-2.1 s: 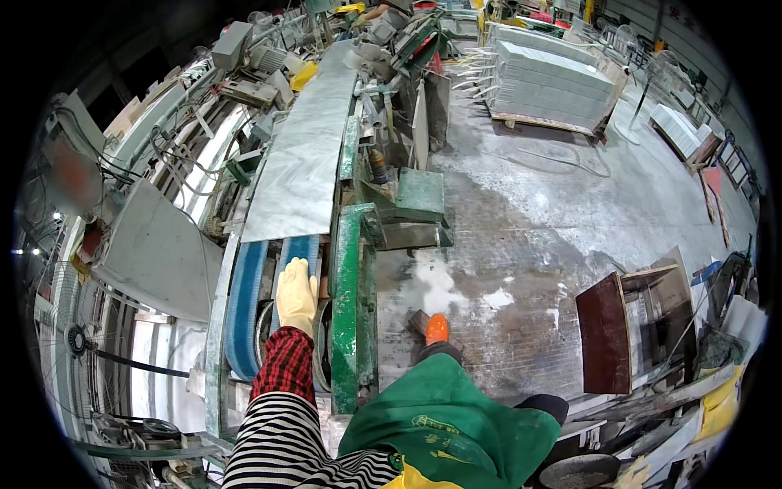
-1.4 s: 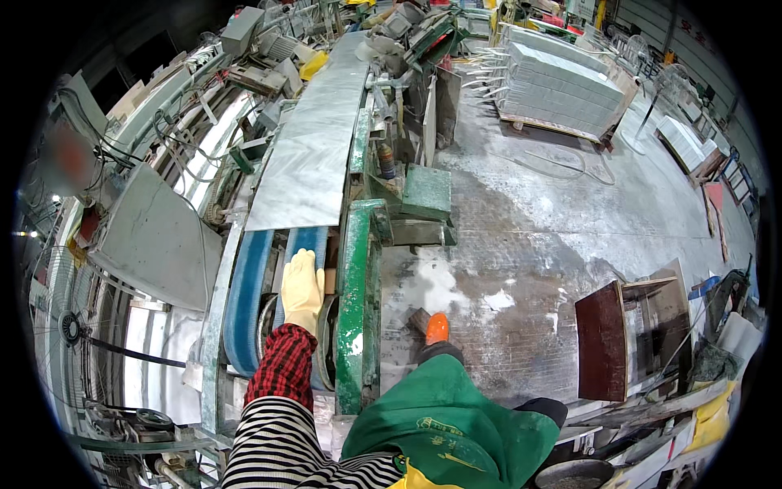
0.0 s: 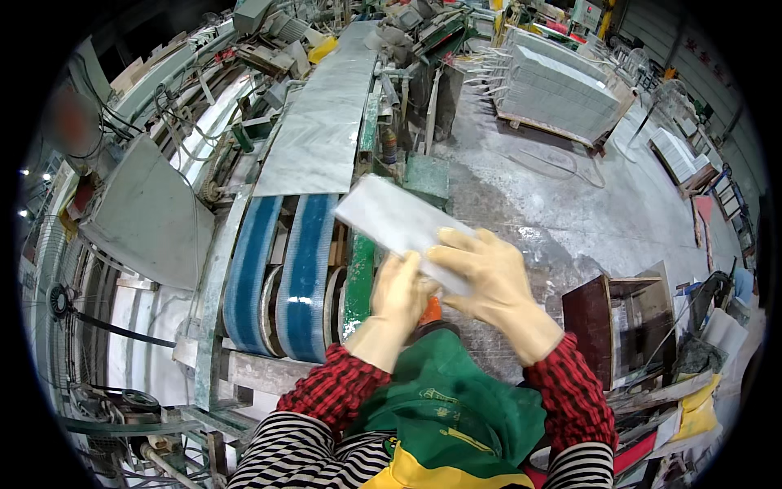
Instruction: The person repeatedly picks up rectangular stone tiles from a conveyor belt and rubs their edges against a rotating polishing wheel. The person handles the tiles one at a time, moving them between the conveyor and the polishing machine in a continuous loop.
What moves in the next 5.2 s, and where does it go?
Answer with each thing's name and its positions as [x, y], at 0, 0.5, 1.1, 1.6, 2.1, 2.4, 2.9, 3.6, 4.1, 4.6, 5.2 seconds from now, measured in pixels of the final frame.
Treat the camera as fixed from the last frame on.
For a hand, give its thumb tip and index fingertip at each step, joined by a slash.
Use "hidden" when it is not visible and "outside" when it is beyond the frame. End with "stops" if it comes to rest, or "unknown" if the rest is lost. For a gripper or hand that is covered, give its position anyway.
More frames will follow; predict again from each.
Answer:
white marble tile: [403, 229] [284, 222] [291, 210] [299, 206] [300, 208] [305, 202] [305, 202] hidden hidden hidden hidden
left hand: [416, 250]/[423, 238] [287, 229]/[290, 225] [303, 220]/[303, 222] [299, 212]/[313, 216] [304, 216]/[301, 228] [307, 227]/[301, 222] [326, 249]/[317, 232] unknown
right hand: [453, 293]/[444, 254] [490, 280]/[493, 250] [512, 306]/[515, 285] [518, 306]/[522, 287] [528, 306]/[532, 289] [602, 348]/[606, 341] [621, 459]/[625, 459] [621, 455]/[619, 458] [622, 452]/[630, 454] [624, 452]/[619, 458] [622, 456]/[624, 460]

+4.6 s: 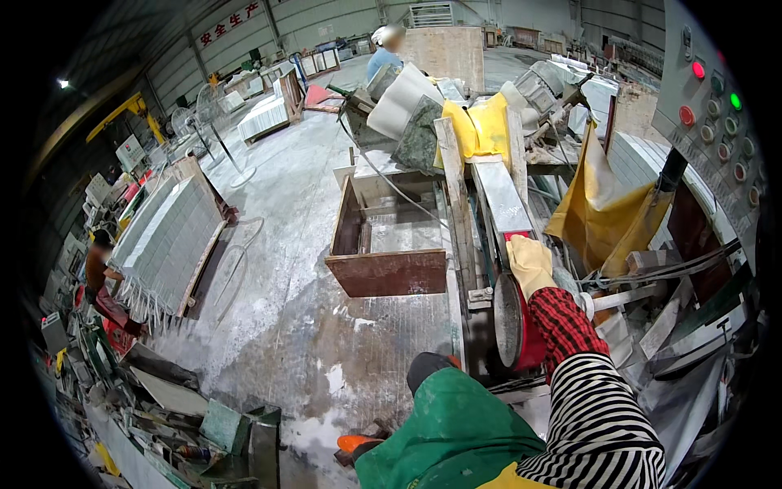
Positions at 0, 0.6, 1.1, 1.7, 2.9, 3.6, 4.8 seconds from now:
white marble tile: [502, 197] [502, 197] [502, 197] [502, 197] [502, 197] [500, 219] [475, 215]
right hand: [509, 246]/[516, 248] [513, 250]/[518, 245] [514, 256]/[520, 252] [517, 263]/[522, 258] [520, 279]/[524, 268] [511, 263]/[524, 238] [505, 230]/[506, 214]

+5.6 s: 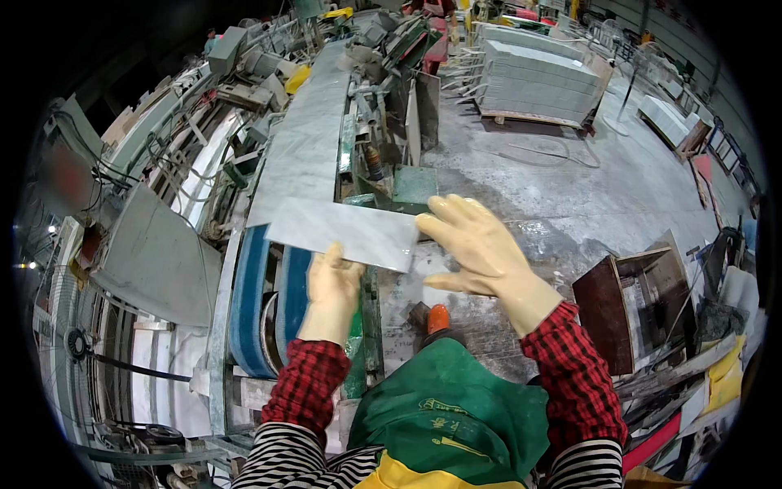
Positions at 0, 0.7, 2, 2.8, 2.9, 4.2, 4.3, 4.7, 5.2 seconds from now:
white marble tile: [343, 233] [286, 234] hidden hidden hidden hidden hidden hidden hidden
left hand: [335, 241]/[340, 231] [284, 243]/[284, 244] [314, 268]/[304, 253] [318, 266]/[317, 258] [317, 266]/[315, 257] [307, 262]/[302, 247] [303, 263]/[300, 246] [309, 258]/[302, 244] [310, 255]/[301, 245]
right hand: [441, 272]/[436, 223] [587, 316]/[598, 289] [653, 436]/[661, 437] [648, 433]/[660, 434] [648, 433]/[659, 434] [637, 440]/[650, 440] [636, 440]/[649, 441] [633, 444]/[646, 444] [628, 446]/[642, 446]

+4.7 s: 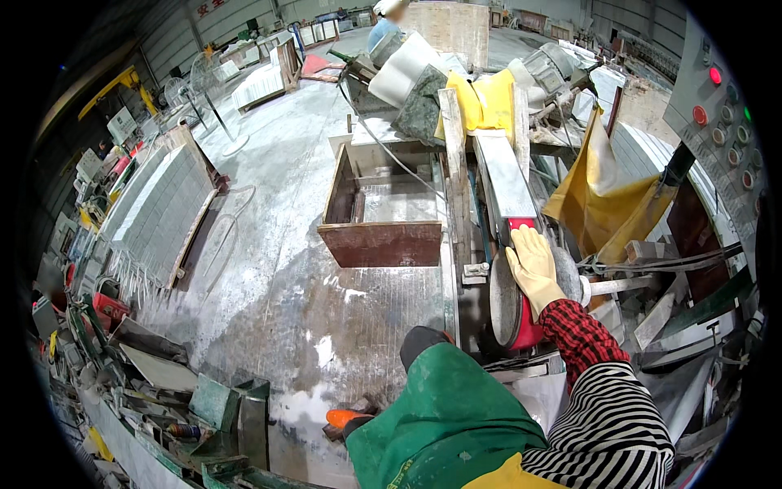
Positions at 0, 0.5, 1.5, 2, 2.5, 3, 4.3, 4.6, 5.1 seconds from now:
white marble tile: [506, 178] [506, 178] [506, 178] [506, 178] [499, 199] [505, 204] [201, 426] outside outside
left hand: outside outside outside outside outside outside [236, 424]/[240, 407] outside outside
right hand: [511, 250]/[517, 232] [512, 257]/[518, 238] [515, 270]/[520, 250] [517, 277]/[523, 257] [515, 257]/[525, 253] [509, 248]/[520, 222] [273, 404]/[232, 379] [242, 480]/[205, 480] [294, 356]/[265, 339]

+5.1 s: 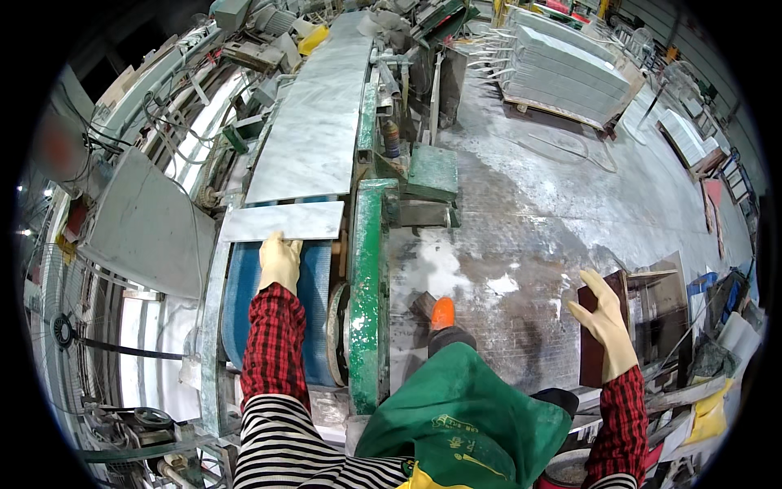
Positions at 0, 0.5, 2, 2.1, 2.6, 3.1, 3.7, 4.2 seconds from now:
white marble tile: [282, 221] [291, 213] [297, 211] stops
left hand: [279, 231]/[285, 229] [286, 219]/[295, 218] [327, 268]/[321, 253] [323, 270]/[317, 255] [323, 268]/[317, 250] [322, 267]/[317, 249] [325, 262]/[319, 244] [326, 259]/[319, 241]
right hand: [572, 307]/[582, 273] [590, 323]/[600, 300] [642, 451]/[650, 447] [640, 448]/[649, 444] [645, 454]/[649, 455] [648, 450]/[654, 453] [632, 457]/[643, 459] [629, 460]/[639, 462]

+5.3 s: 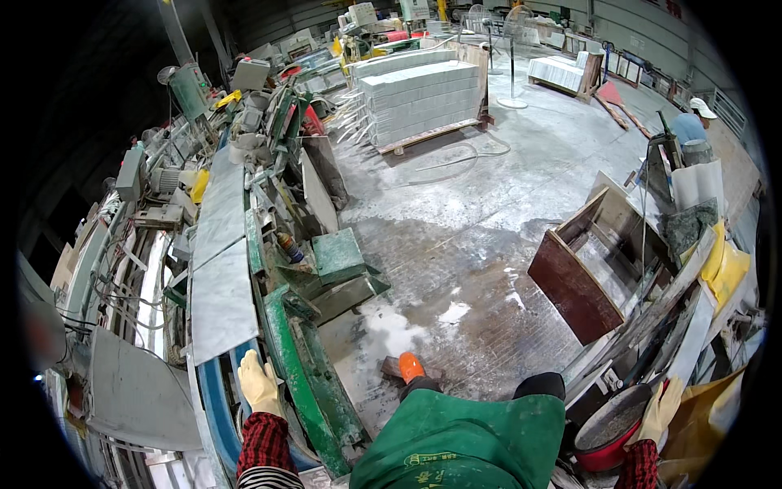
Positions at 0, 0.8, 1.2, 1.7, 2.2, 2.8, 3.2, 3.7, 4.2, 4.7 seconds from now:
white marble tile: [226, 339] [226, 339] [228, 333] [228, 330] [227, 337] [221, 322] stops
white marble tile: [692, 342] [692, 342] [692, 342] hidden hidden hidden [618, 290] [269, 336] [234, 351] [239, 341]
left hand: [266, 366]/[253, 352] [255, 358]/[246, 349] [229, 349]/[243, 346] [229, 334]/[238, 340] [231, 352]/[244, 357] [253, 371]/[242, 362] [356, 320]/[365, 308] [286, 342]/[289, 327] [230, 357]/[235, 355] [232, 346]/[240, 344]
right hand: [663, 388]/[677, 378] [660, 392]/[675, 384] [657, 393]/[674, 386] [657, 406]/[670, 398] [671, 385]/[683, 363] [691, 358]/[695, 359] [648, 285]/[645, 270] [340, 367]/[301, 354] [428, 325]/[411, 294] [464, 326]/[454, 300]

